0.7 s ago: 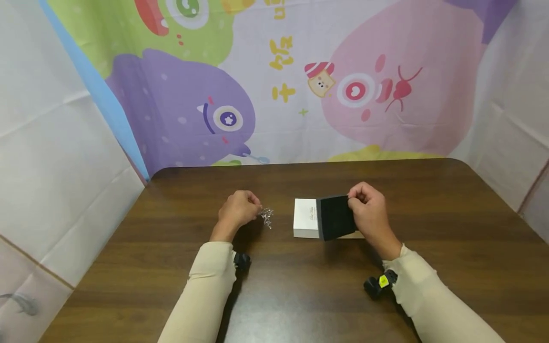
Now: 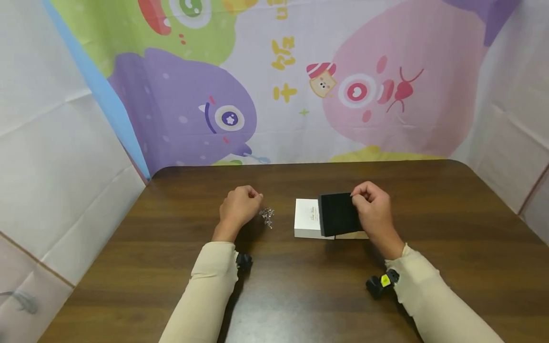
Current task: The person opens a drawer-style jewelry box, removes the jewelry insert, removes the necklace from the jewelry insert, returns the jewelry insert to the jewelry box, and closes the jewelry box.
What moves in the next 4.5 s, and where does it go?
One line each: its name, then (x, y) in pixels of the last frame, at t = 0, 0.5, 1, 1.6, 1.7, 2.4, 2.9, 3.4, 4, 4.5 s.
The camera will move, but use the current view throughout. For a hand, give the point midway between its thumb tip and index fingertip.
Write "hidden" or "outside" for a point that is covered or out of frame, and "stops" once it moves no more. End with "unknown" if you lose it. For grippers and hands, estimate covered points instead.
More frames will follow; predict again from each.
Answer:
black foam jewelry insert: (340, 214) (339, 208) (344, 210) (354, 210) (355, 210) (357, 207) (358, 208) (356, 211) stops
right hand: (347, 196) (350, 194) (353, 192) (363, 191) (364, 191) (366, 189) (367, 190) (364, 194) (362, 195) (360, 196)

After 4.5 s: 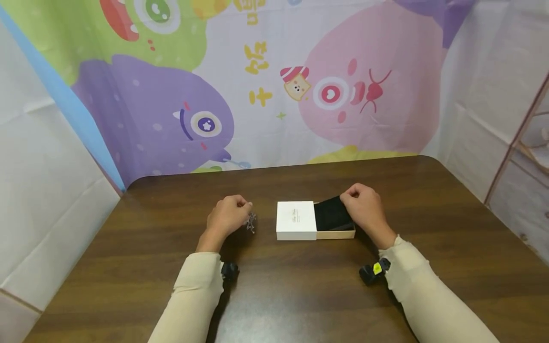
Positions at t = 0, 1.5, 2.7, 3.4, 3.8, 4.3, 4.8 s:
left hand: (249, 205) (250, 205) (252, 205) (255, 206) (261, 208) (273, 213) (278, 219)

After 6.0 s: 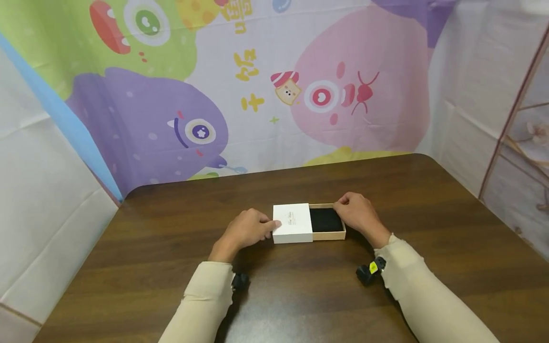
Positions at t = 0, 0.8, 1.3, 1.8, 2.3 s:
black foam jewelry insert: (325, 220) (321, 220) (318, 220) (315, 220) (312, 219)
tan cardboard jewelry box drawer: (327, 225) (323, 225) (320, 224) (317, 224) (314, 224)
right hand: (332, 203) (324, 204) (320, 205) (315, 206) (312, 206)

